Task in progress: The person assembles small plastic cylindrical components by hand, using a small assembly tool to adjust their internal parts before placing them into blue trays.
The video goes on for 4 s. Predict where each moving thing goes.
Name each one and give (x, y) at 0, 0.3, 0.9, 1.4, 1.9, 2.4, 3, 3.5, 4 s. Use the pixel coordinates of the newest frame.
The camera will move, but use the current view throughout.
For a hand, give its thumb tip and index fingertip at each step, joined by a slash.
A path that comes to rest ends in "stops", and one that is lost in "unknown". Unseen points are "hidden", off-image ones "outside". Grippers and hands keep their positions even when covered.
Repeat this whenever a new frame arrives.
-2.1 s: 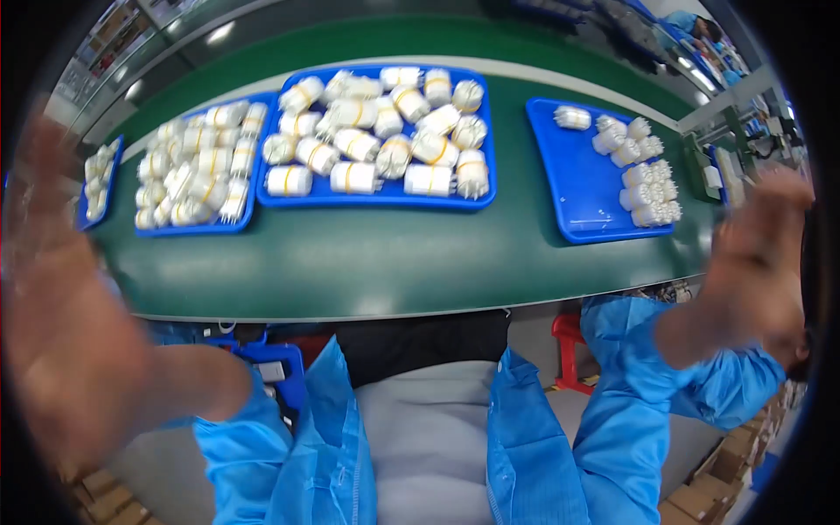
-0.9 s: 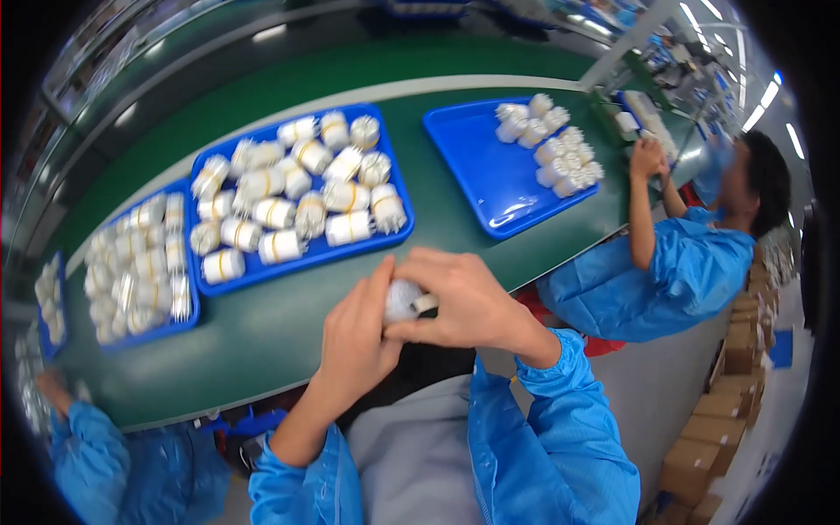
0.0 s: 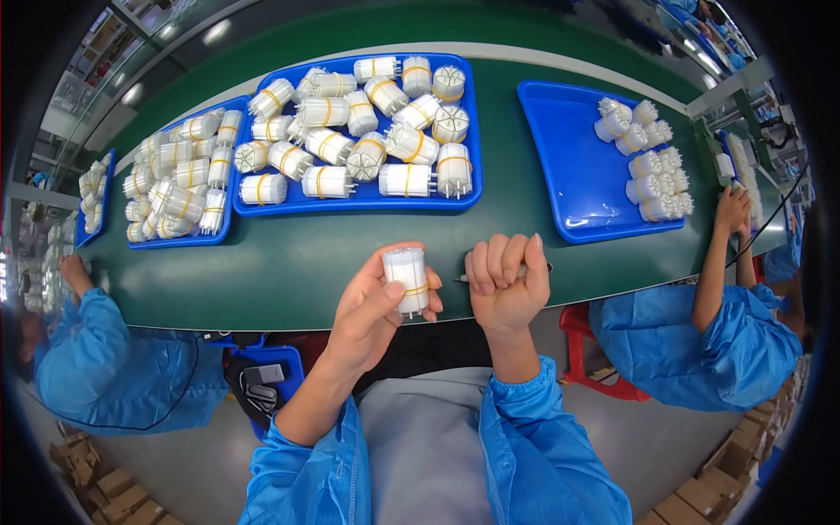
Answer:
white cylindrical bundle with yellow rubber band: (406, 280) (405, 289) (394, 288) (408, 332) (404, 316) (395, 286) (378, 273) (410, 297) (419, 299)
small pen-like metal tool: (504, 273) (503, 278) (503, 276) (504, 277) (504, 278) (504, 279) (503, 277) (496, 296) (484, 299)
left hand: (403, 283)/(420, 245) (395, 290)/(420, 242) (386, 305)/(408, 247) (440, 346)/(417, 330) (412, 310)/(436, 299) (403, 293)/(400, 249) (394, 289)/(378, 244) (434, 308)/(421, 269) (439, 306)/(422, 272)

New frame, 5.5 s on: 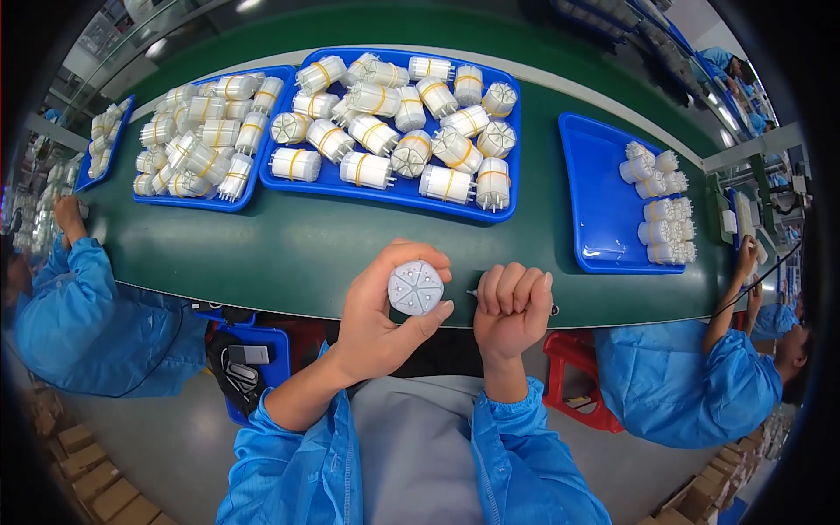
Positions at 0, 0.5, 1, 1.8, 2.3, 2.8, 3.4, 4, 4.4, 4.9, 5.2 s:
white cylindrical bundle with yellow rubber band: (415, 287) (306, 236) (289, 221) (388, 288) (398, 291) (325, 57) (345, 53) (341, 57) (339, 59) (348, 56) (348, 56)
white cylindrical bundle with yellow rubber band: (635, 169) (635, 169) (635, 169) (635, 169) (635, 169) (635, 169) (635, 169) (635, 169) (635, 169) (632, 165) (592, 194)
small pen-like metal tool: (513, 301) (514, 301) (513, 298) (446, 288) (478, 284) (501, 281) (517, 288) (506, 286) (617, 249) (630, 241) (639, 235)
left hand: (444, 307)/(437, 258) (354, 242)/(326, 193) (341, 234)/(308, 171) (424, 297)/(409, 275) (420, 299)/(412, 275) (337, 82)/(334, 40) (341, 59)/(351, 47) (338, 63)/(351, 49) (330, 53)/(325, 44) (343, 26)/(328, 8) (476, 204)/(477, 129)
right hand: (549, 274)/(520, 307) (549, 272)/(522, 306) (548, 268)/(521, 301) (430, 280)/(447, 286) (414, 288)/(434, 286) (517, 261)/(487, 284) (537, 277)/(500, 291) (522, 274)/(487, 289) (598, 236)/(601, 233) (633, 173)/(640, 150) (619, 215)/(606, 189)

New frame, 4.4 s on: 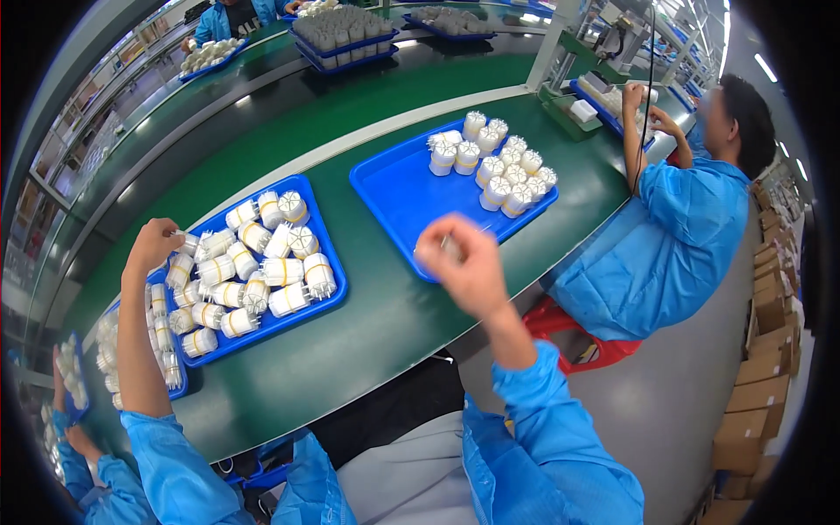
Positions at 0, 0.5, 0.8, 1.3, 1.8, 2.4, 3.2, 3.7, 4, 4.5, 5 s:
white cylindrical bundle with yellow rubber band: (442, 159) (443, 153) (375, 232) (321, 343) (333, 383) (333, 372) (299, 357) (301, 353) (297, 364) (291, 372) (289, 389)
small pen-like metal tool: (446, 245) (438, 237) (432, 231) (398, 331) (404, 332) stops
left hand: (179, 239)/(174, 232) (171, 220)/(155, 208) (278, 318)/(254, 265) (314, 361)/(318, 312) (355, 388)/(322, 379) (331, 371)/(334, 352) (301, 361)/(295, 333) (284, 352)/(299, 319) (302, 366)/(306, 326) (323, 370)/(296, 348) (322, 383)/(293, 362)
right hand: (419, 251)/(424, 245) (447, 159)/(440, 135) (395, 235)/(385, 217) (387, 303)/(370, 328) (387, 310)/(383, 338) (386, 315)/(381, 343) (389, 312)/(385, 341) stops

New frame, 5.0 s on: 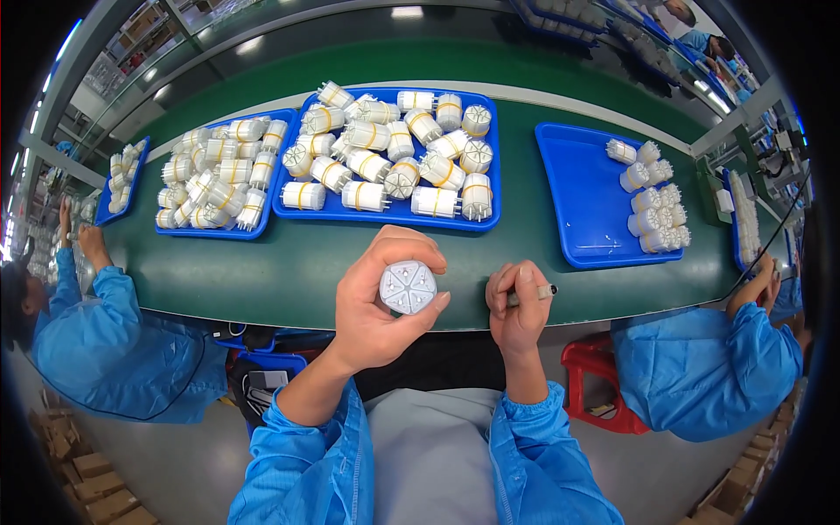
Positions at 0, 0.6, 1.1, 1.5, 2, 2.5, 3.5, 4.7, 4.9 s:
white cylindrical bundle with yellow rubber band: (407, 287) (409, 172) (376, 94) (381, 93) (387, 92) stops
white cylindrical bundle with yellow rubber band: (643, 223) (643, 223) (643, 223) (643, 223) (648, 225) (580, 234) (491, 326) (470, 311) (470, 312)
small pen-like metal tool: (530, 295) (529, 295) (524, 297) (519, 293) (655, 223) (623, 262) (531, 290) (553, 329) (549, 323)
left hand: (444, 298)/(438, 261) (424, 188)/(422, 147) (378, 97)/(380, 83) (387, 96)/(387, 88) (399, 72)/(400, 41) (481, 271)/(477, 213) (497, 326)/(512, 323) (474, 313)/(480, 288) (474, 313)/(479, 292)
right hand: (527, 266)/(506, 292) (523, 269)/(502, 292) (510, 272)/(490, 294) (502, 268)/(483, 291) (645, 216)/(657, 213) (599, 241)/(602, 222) (525, 280)/(478, 278) (623, 331)/(573, 362) (615, 326)/(565, 358)

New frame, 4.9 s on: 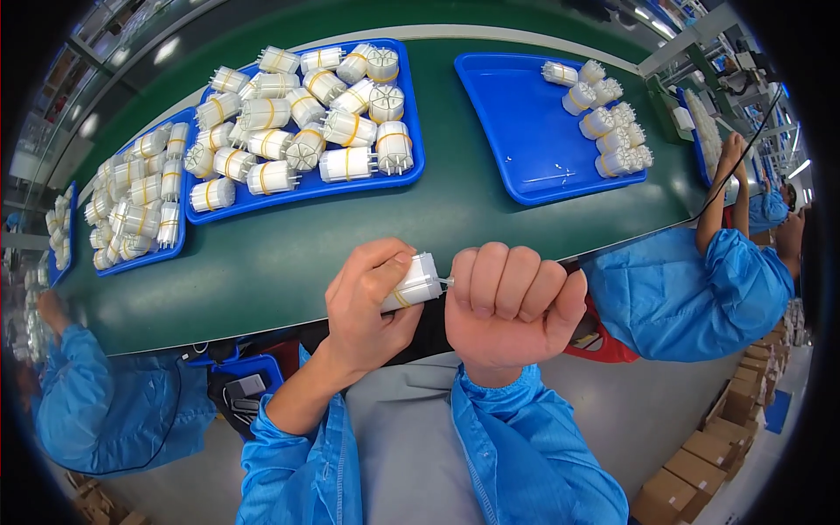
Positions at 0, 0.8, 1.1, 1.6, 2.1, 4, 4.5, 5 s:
white cylindrical bundle with yellow rubber band: (409, 282) (380, 266) (385, 272) (397, 284) (387, 271) (349, 270) (355, 276) (357, 288)
small pen-like metal tool: (501, 282) (499, 260) (494, 271) (486, 291) (508, 259) (480, 241) (459, 249) (398, 276)
left hand: (416, 281)/(410, 260) (399, 273)/(376, 233) (402, 284)/(389, 249) (413, 291)/(397, 252) (405, 281)/(400, 240) (380, 292)/(368, 236) (389, 286)/(369, 241) (387, 291)/(372, 272)
right hand: (584, 275)/(529, 320) (548, 223)/(516, 271) (555, 234)/(516, 287) (544, 258)/(500, 309) (569, 221)/(530, 271) (514, 202)/(493, 245) (450, 227)/(444, 253) (375, 276)/(399, 278)

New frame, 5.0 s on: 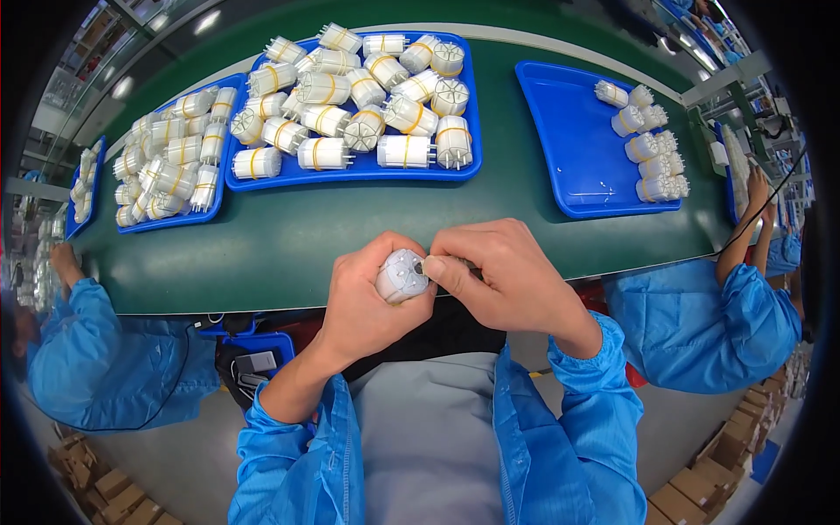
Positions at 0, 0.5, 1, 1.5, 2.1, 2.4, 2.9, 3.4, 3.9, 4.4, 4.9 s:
white cylindrical bundle with yellow rubber band: (402, 276) (403, 265) (373, 38) (376, 41) (385, 40) stops
white cylindrical bundle with yellow rubber band: (654, 189) (654, 189) (654, 189) (654, 189) (652, 192) (592, 183) (556, 149) (489, 214) (438, 252) (440, 274) (423, 250)
small pen-like metal tool: (449, 269) (444, 257) (520, 224) (540, 226) (652, 197) (628, 196) (568, 163) (513, 260) (531, 295) (514, 283) (550, 267)
left hand: (431, 283)/(420, 262) (428, 277)/(418, 252) (392, 50)/(372, 25) (365, 56)/(385, 18) (367, 187)/(363, 137) (441, 255)/(448, 222) (464, 273)/(475, 246) (489, 243)/(480, 199) (464, 280)/(440, 219) (442, 273)/(468, 267) (424, 261)/(436, 218)
right hand: (428, 266)/(447, 271) (429, 259)/(448, 264) (533, 208)/(500, 235) (552, 218)/(526, 226) (643, 188)/(660, 182) (623, 180)/(630, 179) (558, 154)/(578, 157) (492, 236)/(513, 195) (484, 273)/(518, 220) (478, 267)/(486, 228) (539, 235)/(526, 277)

